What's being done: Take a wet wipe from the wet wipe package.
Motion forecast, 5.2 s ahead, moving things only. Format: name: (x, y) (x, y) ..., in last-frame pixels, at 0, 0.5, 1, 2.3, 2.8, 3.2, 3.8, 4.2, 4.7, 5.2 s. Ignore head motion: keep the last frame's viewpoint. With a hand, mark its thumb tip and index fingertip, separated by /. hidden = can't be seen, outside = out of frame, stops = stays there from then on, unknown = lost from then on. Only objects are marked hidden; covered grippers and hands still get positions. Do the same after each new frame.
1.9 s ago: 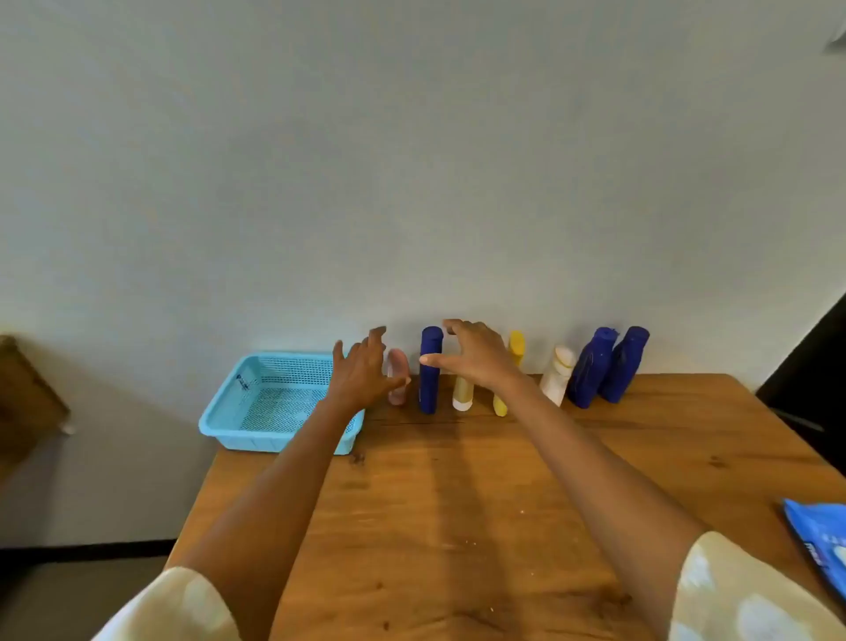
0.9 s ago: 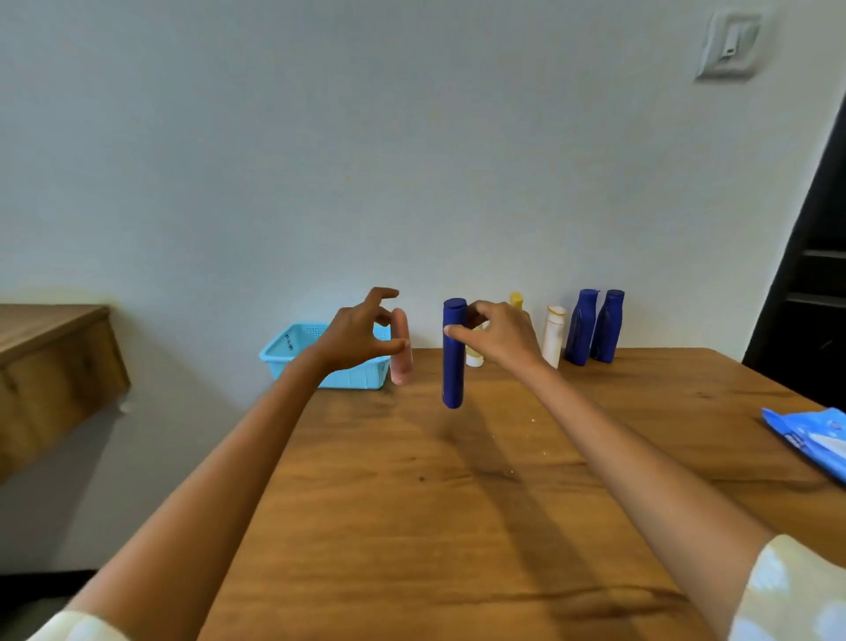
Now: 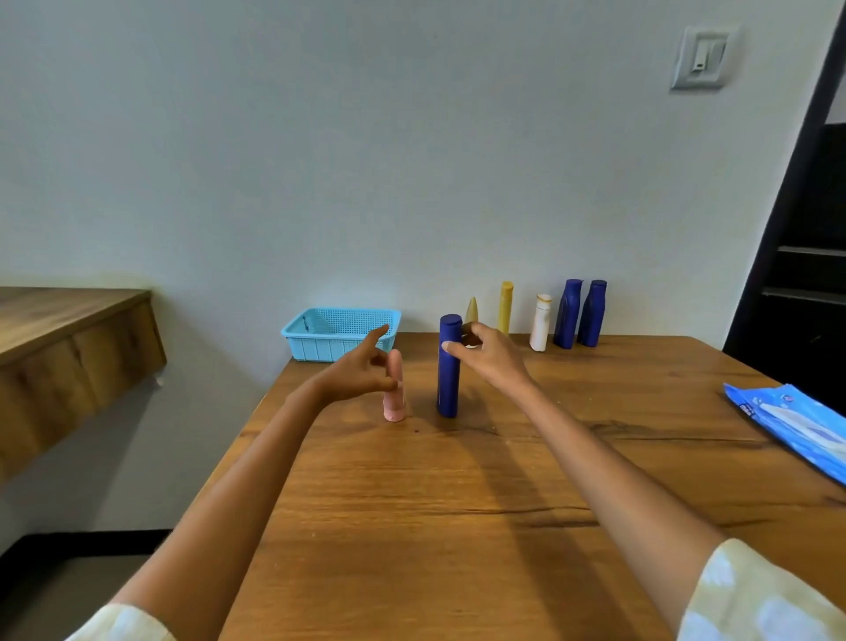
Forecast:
blue wet wipe package: (797, 424) (797, 424) (797, 424) (782, 455) (782, 461) (778, 455) (785, 457) (781, 447) (788, 453) (788, 451)
white wet wipe: hidden hidden hidden hidden hidden hidden hidden (814, 409) (813, 408) (782, 380)
left hand: (399, 384)/(389, 327) (481, 334)/(480, 320) (753, 426)/(745, 403) (831, 465)/(756, 396) (765, 422)/(748, 384) (717, 407)/(738, 410) (742, 397)/(748, 401) (743, 388)/(747, 409) (799, 402)/(766, 398) (757, 366)/(762, 374)
right hand: (441, 342)/(456, 335) (516, 322)/(520, 332) (808, 409)/(786, 402) (796, 439)/(814, 422) (805, 430)/(798, 431) (780, 429)/(796, 434) (792, 420)/(798, 433) (840, 405)/(831, 412) (845, 398)/(830, 405) (839, 399)/(812, 407)

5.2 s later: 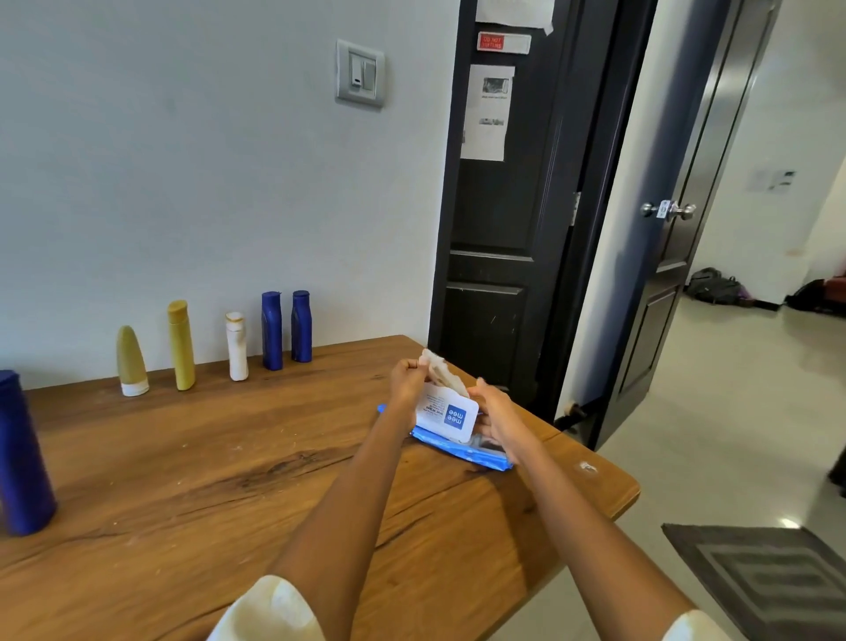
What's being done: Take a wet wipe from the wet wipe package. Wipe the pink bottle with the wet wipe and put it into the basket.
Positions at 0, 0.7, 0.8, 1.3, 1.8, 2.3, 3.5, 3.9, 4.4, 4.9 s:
blue wet wipe package: (452, 431) (457, 425) (458, 423) (465, 416) (466, 409) stops
white wet wipe: (440, 371) (409, 364) (408, 365) (401, 375) (386, 396) (316, 412) outside outside outside outside
left hand: (423, 362)/(428, 368) (393, 355)/(400, 356) (393, 355)/(396, 355) (382, 377)/(397, 369) (363, 381)/(374, 384) (308, 405)/(307, 399) outside outside outside outside
right hand: (471, 381)/(460, 390) (442, 422)/(441, 417) (443, 422)/(443, 420) (451, 422)/(449, 411) (442, 421)/(443, 402) (302, 408)/(309, 390) outside outside outside outside

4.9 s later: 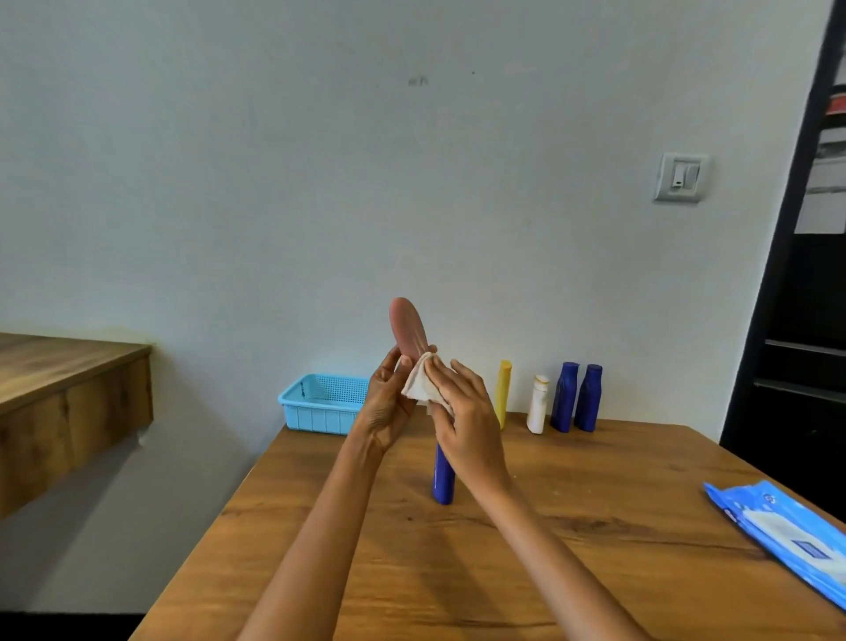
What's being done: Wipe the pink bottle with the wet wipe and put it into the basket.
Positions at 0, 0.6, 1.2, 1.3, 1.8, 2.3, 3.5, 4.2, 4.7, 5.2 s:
pink bottle: (411, 334) (416, 328) (420, 328) (413, 324) (406, 332) (414, 333) (408, 340) (408, 336) (397, 328) (380, 316)
white wet wipe: (422, 382) (428, 375) (424, 357) (413, 360) (423, 373) (407, 365) (412, 378) (425, 405) (424, 392) (412, 358)
left hand: (416, 353)/(423, 347) (420, 348)/(424, 340) (430, 362)/(428, 345) (424, 363)/(424, 342) (412, 356)/(426, 354) (417, 373)/(425, 359) (402, 356)/(416, 353) (422, 359)/(391, 335) (412, 344)/(388, 327) (386, 328)/(377, 329)
right hand: (429, 398)/(433, 357) (423, 399)/(429, 359) (429, 373)/(435, 340) (419, 381)/(426, 346) (430, 392)/(427, 364) (420, 387)/(421, 353) (432, 387)/(423, 369) (420, 365)/(420, 381) (424, 352)/(425, 361) (407, 336)/(406, 329)

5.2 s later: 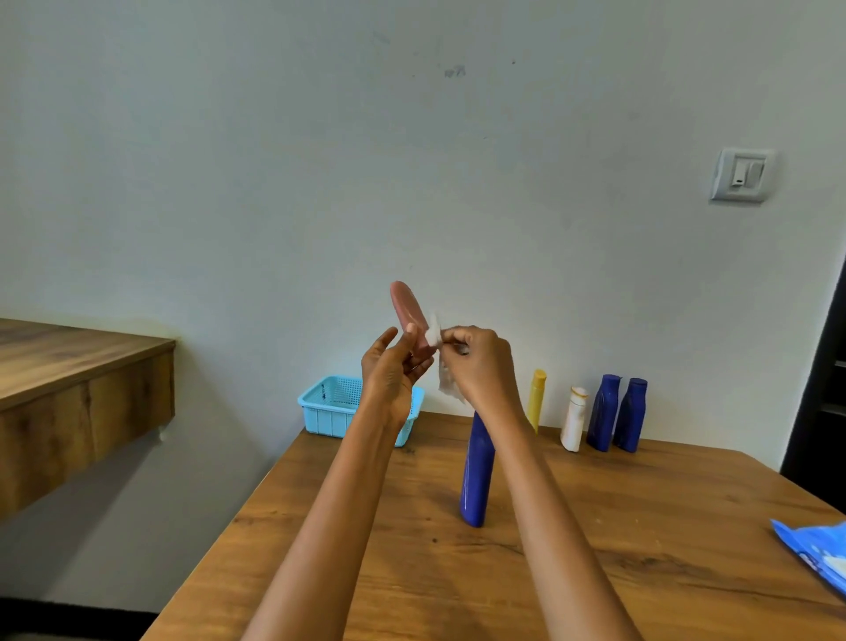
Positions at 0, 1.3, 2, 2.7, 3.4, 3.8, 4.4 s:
white wet wipe: (444, 362) (439, 347) (415, 325) (429, 288) (430, 299) (422, 298) (408, 312)
left hand: (416, 328)/(406, 330) (414, 334)/(428, 333) (405, 337)/(417, 339) (418, 329)/(396, 322) (419, 333)/(384, 308) (415, 327)/(401, 326) (409, 329)/(414, 333)
right hand: (439, 337)/(438, 330) (444, 338)/(436, 327) (421, 319)/(426, 326) (432, 285)/(429, 265) (440, 311)/(441, 283) (436, 308)/(427, 285) (429, 336)/(419, 320)

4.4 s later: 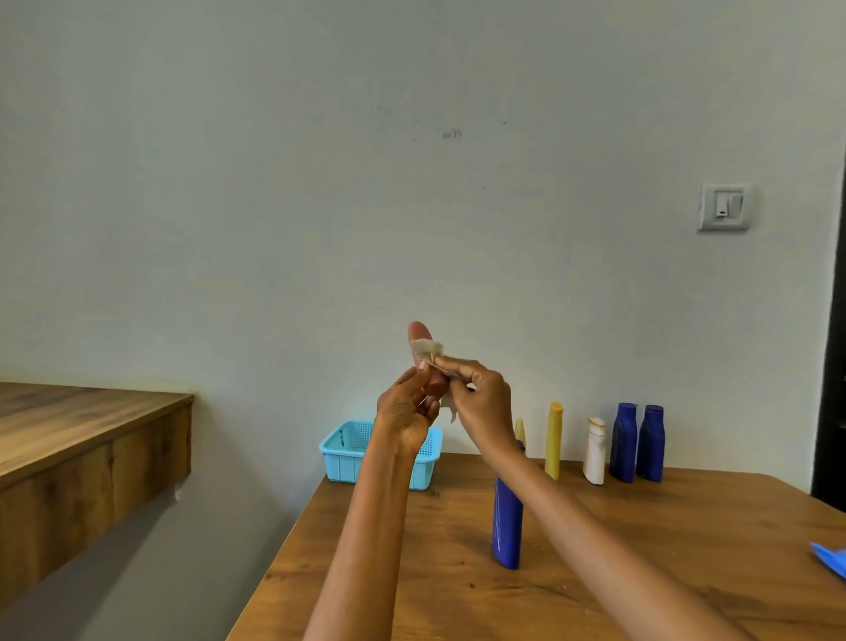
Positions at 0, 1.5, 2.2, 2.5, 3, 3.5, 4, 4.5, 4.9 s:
pink bottle: (424, 355) (425, 339) (434, 334) (434, 326) (428, 323) (427, 324) (431, 328) (431, 334) (453, 346)
white wet wipe: (428, 352) (446, 353) (441, 351) (448, 342) (445, 346) (436, 343) (441, 328) (435, 340) (468, 347)
left hand: (430, 368)/(434, 371) (436, 363)/(441, 356) (441, 367)/(446, 354) (440, 359)/(418, 340) (437, 357)/(421, 337) (434, 359)/(421, 344) (443, 357)/(422, 340) (441, 362)/(420, 347) (462, 367)/(448, 360)
right hand: (450, 373)/(439, 359) (466, 350)/(458, 332) (453, 379)/(447, 357) (458, 341)/(470, 315) (455, 336)/(450, 328) (444, 358)/(448, 331) (443, 329)/(453, 311) (437, 352)/(447, 336) (472, 345)/(469, 332)

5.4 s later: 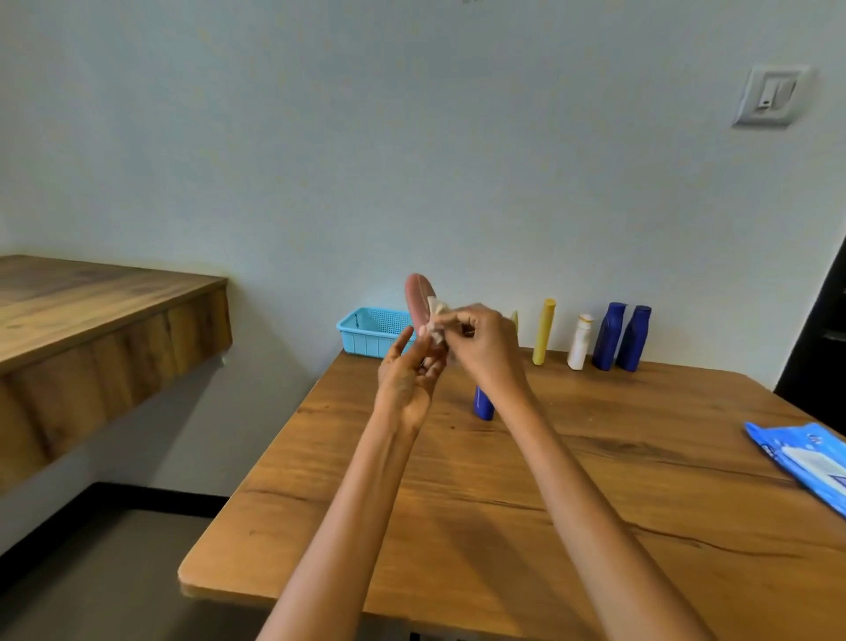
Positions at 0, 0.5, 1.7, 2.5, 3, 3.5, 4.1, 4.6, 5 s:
pink bottle: (420, 305) (416, 339) (404, 341) (406, 334) (402, 331) (401, 333) (410, 331) (394, 328) (401, 324)
white wet wipe: (439, 317) (433, 352) (417, 348) (410, 333) (406, 314) (398, 311) (409, 298) (392, 321) (401, 287)
left hand: (427, 333)/(425, 327) (425, 358)/(428, 352) (409, 358)/(411, 357) (414, 356)/(385, 347) (415, 353)/(375, 341) (412, 350)/(376, 341) (416, 353)/(381, 341) (398, 349)/(379, 339) (404, 351)/(384, 335)
right hand: (438, 324)/(434, 316) (435, 355)/(433, 344) (416, 346)/(414, 342) (414, 323)/(408, 317) (411, 319)/(407, 314) (409, 311)/(400, 311) (421, 291)/(404, 291) (404, 328)/(393, 326) (419, 293)/(405, 284)

